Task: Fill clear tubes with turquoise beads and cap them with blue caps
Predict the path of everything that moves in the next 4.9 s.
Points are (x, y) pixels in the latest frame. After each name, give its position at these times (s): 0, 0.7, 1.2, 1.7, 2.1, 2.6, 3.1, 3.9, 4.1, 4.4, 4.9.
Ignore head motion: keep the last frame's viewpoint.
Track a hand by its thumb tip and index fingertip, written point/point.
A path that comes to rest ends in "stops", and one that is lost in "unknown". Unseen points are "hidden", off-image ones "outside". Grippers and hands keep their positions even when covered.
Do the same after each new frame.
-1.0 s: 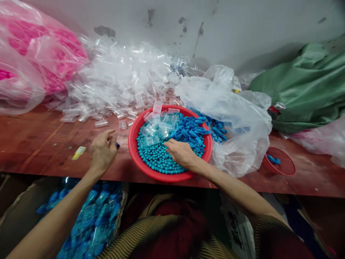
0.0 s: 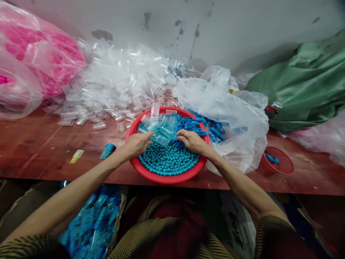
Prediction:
clear plastic tube: (151, 137) (162, 146) (169, 148) stops
blue plastic cap: hidden hidden (182, 143) (177, 139) (176, 140) (181, 138) (176, 142) (173, 145) stops
left hand: (153, 141)/(155, 136) (165, 158)/(163, 160) (178, 147)/(176, 146) (174, 146)/(173, 144) (176, 147)/(174, 145) (181, 151)/(177, 150) (180, 148)/(178, 147) (177, 148)/(176, 142) (175, 145)/(173, 139) (177, 148)/(175, 138) (176, 149)/(176, 136)
right hand: (175, 138)/(173, 138) (182, 143)/(182, 145) (186, 145)/(184, 143) (180, 142)/(175, 140) (178, 143)/(172, 140) (184, 141)/(179, 136) (181, 144)/(175, 140) (177, 148)/(174, 153) (178, 148)/(172, 142) (179, 143)/(175, 135) (165, 162)/(172, 134)

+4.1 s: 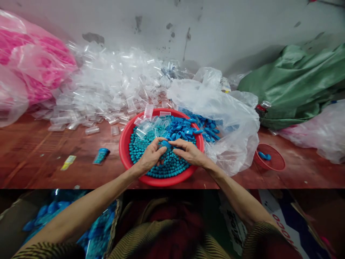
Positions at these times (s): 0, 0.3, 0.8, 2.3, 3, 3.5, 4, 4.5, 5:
clear plastic tube: (164, 151) (166, 151) (166, 152) (105, 149) (111, 163) stops
blue plastic cap: (165, 145) (167, 146) (167, 145) (109, 146) (117, 159) stops
left hand: (170, 147)/(168, 141) (171, 150)/(169, 140) (170, 151)/(170, 138) (112, 147)/(111, 141) (159, 149)/(160, 151) (169, 158)/(170, 158) unknown
right hand: (173, 150)/(167, 145) (173, 146)/(169, 138) (159, 165)/(166, 136) (172, 153)/(170, 153) (178, 148)/(175, 144) (181, 145)/(179, 141) (176, 147)/(174, 145) (172, 151)/(166, 145) (170, 146)/(167, 147)

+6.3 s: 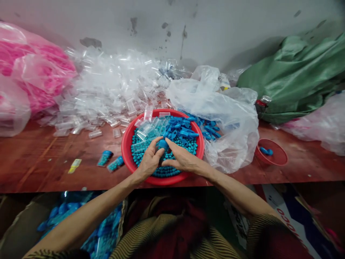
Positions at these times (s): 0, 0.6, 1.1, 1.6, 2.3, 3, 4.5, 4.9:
clear plastic tube: (162, 150) (163, 152) (163, 154) (141, 155) (112, 156) stops
clear plastic tube: hidden hidden hidden hidden hidden hidden (153, 152) (160, 153)
blue plastic cap: (162, 145) (163, 147) (163, 149) (143, 150) (115, 151) stops
blue plastic cap: hidden hidden hidden hidden hidden hidden (163, 156) (163, 147)
left hand: (166, 148)/(164, 138) (169, 150)/(167, 143) (170, 150)/(167, 147) unknown
right hand: (162, 161)/(161, 140) (157, 163)/(162, 142) (159, 166)/(162, 145) (168, 155)/(166, 148) (156, 142)/(154, 139) (173, 146)/(172, 141) (168, 153)/(167, 155) (170, 150)/(163, 144)

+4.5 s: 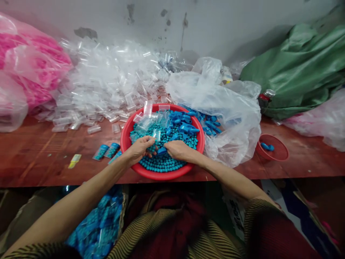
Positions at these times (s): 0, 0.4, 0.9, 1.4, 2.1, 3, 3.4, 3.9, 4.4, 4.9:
clear plastic tube: (151, 147) (160, 148) (161, 150) (161, 151) (160, 149) (162, 148) (146, 144) (91, 155) stops
blue plastic cap: (162, 151) (163, 142) (162, 143) (163, 145) (162, 144) (162, 145) (148, 141) (83, 152) stops
left hand: (159, 140)/(156, 142) (166, 147)/(163, 143) (166, 149)/(164, 137) (166, 149)/(166, 141) (165, 147)/(164, 141) (168, 147)/(165, 143) (149, 145)/(148, 138) (126, 137)/(131, 132) unknown
right hand: (168, 149)/(167, 151) (169, 145)/(163, 139) (168, 146)/(165, 150) (169, 150)/(170, 156) (169, 145)/(164, 141) (158, 162)/(162, 145) (162, 154)/(163, 133) (169, 144)/(166, 145) (165, 142)/(170, 139) (176, 139)/(172, 133)

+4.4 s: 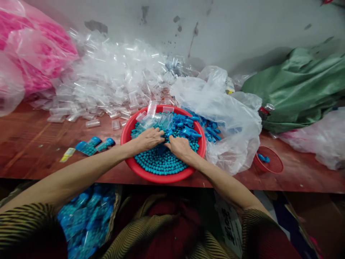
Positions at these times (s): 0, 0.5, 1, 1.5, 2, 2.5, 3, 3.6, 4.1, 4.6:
blue plastic cap: hidden (178, 137) (185, 132) (180, 136) (181, 135) (176, 139) (173, 139) (170, 140) (167, 142) (168, 143)
right hand: (166, 144)/(171, 142) (178, 142)/(175, 135) (186, 133)/(182, 127) (182, 137)/(177, 133) (183, 136)/(179, 131) (180, 141)/(174, 136) (178, 142)/(171, 138) (175, 142)/(173, 129) (162, 162)/(166, 131) (171, 145)/(164, 135)

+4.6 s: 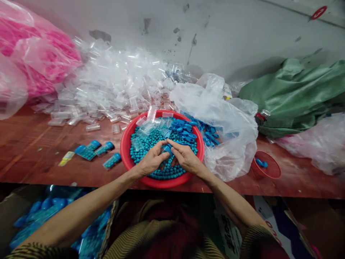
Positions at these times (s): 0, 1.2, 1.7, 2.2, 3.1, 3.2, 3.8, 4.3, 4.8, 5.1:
clear plastic tube: (165, 155) (160, 155) (158, 144) (98, 143) (98, 160) stops
clear plastic tube: hidden hidden hidden (147, 161) hidden hidden (167, 149) (162, 148) (161, 150) (161, 151)
blue plastic cap: (167, 148) (164, 147) (157, 136) (102, 139) (105, 156) stops
left hand: (173, 153)/(172, 145) (164, 146)/(166, 142) (164, 140)/(162, 136) (102, 142)/(100, 133) (155, 157)/(156, 159) (154, 158)/(157, 160) (173, 149)/(173, 148) (167, 151)/(166, 149) (157, 152)/(166, 149) (158, 154)/(160, 157)
right hand: (170, 150)/(163, 140) (160, 170)/(167, 135) (152, 157)/(155, 132) (160, 159)/(156, 154) (165, 146)/(164, 146) (168, 145)/(167, 143) (182, 143)/(180, 137) (180, 146)/(175, 143) (181, 145)/(176, 144) (177, 152)/(173, 144)

